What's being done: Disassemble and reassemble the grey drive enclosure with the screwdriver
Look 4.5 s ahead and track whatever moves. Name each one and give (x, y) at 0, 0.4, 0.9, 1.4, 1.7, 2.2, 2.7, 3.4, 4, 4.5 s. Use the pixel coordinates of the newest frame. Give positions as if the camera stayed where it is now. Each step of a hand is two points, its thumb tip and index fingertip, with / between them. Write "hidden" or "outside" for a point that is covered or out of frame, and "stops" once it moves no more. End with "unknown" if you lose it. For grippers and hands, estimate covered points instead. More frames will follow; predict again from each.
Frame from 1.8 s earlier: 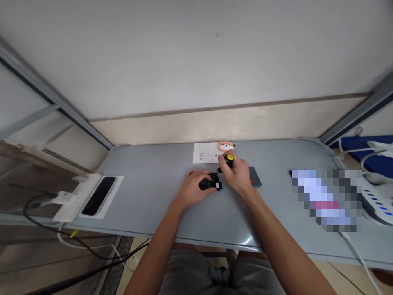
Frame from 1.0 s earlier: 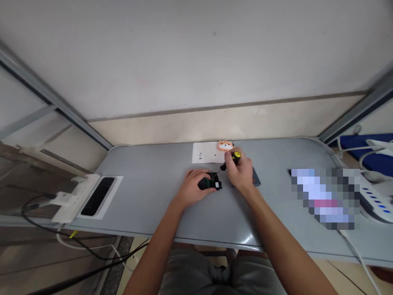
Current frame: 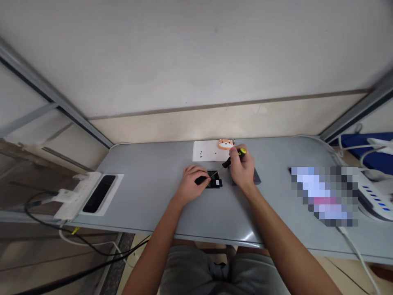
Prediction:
left hand: (209, 178)/(209, 179) (210, 178)/(210, 179) (214, 187)/(212, 173) stops
right hand: (232, 148)/(232, 156) (231, 148)/(231, 157) (224, 153)/(226, 159) (222, 154)/(225, 160) (221, 155)/(224, 161) (220, 154)/(228, 160) (226, 149)/(226, 156) (234, 145)/(218, 148) (232, 145)/(223, 150) (229, 146)/(221, 154)

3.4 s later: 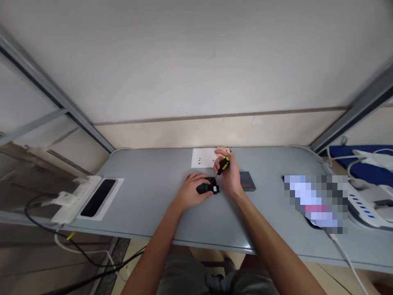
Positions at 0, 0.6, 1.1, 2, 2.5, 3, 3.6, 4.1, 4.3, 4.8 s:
black and yellow screwdriver: (223, 166) (223, 165) (221, 166) (229, 167) (224, 166) (222, 166) (234, 154) (229, 156) (225, 159) (220, 163)
small black screw: (214, 160) (214, 160) (214, 160) (214, 160) (214, 160) (214, 160) (214, 160) (213, 160) (204, 166) (196, 173)
left hand: (211, 192)/(211, 185) (211, 191)/(211, 185) (212, 192)/(211, 185) (211, 192)/(211, 185) (212, 192)/(211, 186) (211, 192)/(211, 186) (210, 190)/(211, 186) (193, 172)/(197, 172) (193, 173)/(196, 172) (198, 175)/(198, 175)
right hand: (231, 152)/(216, 154) (229, 152)/(221, 156) (226, 153)/(219, 160) (227, 152)/(225, 161) (230, 152)/(223, 161) (227, 154)/(221, 158) (242, 148)/(238, 152) (235, 150)/(232, 153) (236, 149)/(230, 155) (228, 152)/(224, 157)

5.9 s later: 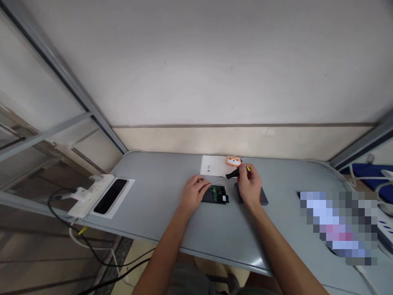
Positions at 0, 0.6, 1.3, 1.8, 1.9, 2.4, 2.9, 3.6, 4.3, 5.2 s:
black and yellow screwdriver: (233, 175) (226, 176) (225, 177) (211, 170) (210, 169) (217, 171) stops
left hand: (209, 185)/(210, 185) (199, 179)/(204, 181) (204, 183)/(207, 187) stops
right hand: (241, 162)/(237, 170) (231, 167)/(229, 171) (228, 168)/(227, 173) (205, 163)/(207, 167) (202, 163)/(206, 167) (219, 157)/(217, 161) (220, 158)/(219, 164) (219, 160)/(217, 165) (212, 161)/(218, 168) (226, 157)/(215, 163)

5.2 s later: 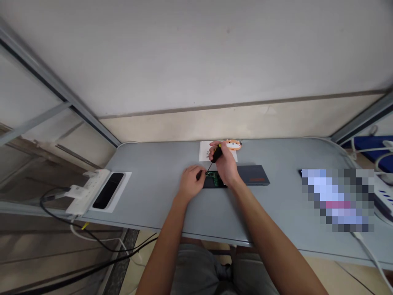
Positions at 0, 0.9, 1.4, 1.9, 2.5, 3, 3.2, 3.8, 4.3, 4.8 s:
right hand: (224, 141)/(213, 148) (218, 143)/(223, 151) (216, 145)/(217, 152) (218, 144)/(217, 150) (217, 144)/(216, 150) (220, 143)/(220, 152) (224, 142)/(220, 150) (220, 142)/(214, 147) (217, 146)/(219, 151) (214, 152)/(216, 153)

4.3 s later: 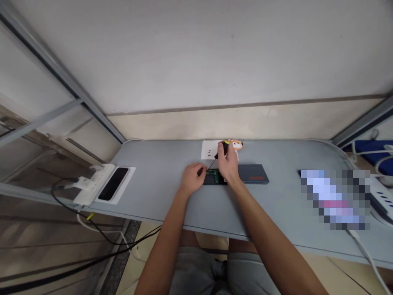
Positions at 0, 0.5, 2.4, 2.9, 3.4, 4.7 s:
black and yellow screwdriver: (218, 155) (220, 158) hidden hidden (236, 187) (237, 182)
grey enclosure cover with red lettering: (252, 173) (252, 173) (252, 173) (252, 173) (252, 173) (223, 176)

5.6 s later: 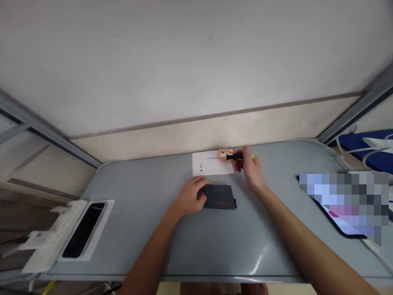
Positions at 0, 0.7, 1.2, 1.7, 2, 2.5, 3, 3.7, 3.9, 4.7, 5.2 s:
black and yellow screwdriver: (233, 157) (223, 167) (235, 166) (252, 167) (258, 180) (255, 181) (254, 181) (253, 181) (253, 181) (224, 164) (232, 167)
grey enclosure cover with red lettering: (219, 197) (219, 196) (214, 187) (213, 186) (216, 186) (218, 186) (217, 187) (217, 187) (217, 187) (218, 188) (213, 189)
small black screw: (201, 165) (202, 164) (209, 166) (226, 162) (229, 183) (228, 186) (227, 185) (225, 186) hidden hidden hidden
left hand: (202, 195)/(214, 188) (217, 210)/(218, 190) (207, 197)/(209, 185) unknown
right hand: (246, 143)/(234, 155) (228, 160)/(222, 166) (247, 156)/(237, 164) (262, 159)/(259, 166) (266, 168)/(266, 175) (262, 167)/(261, 176) (262, 167)/(260, 176) (261, 168)/(259, 176) (262, 168)/(259, 177) (229, 155)/(225, 163) (239, 159)/(232, 166)

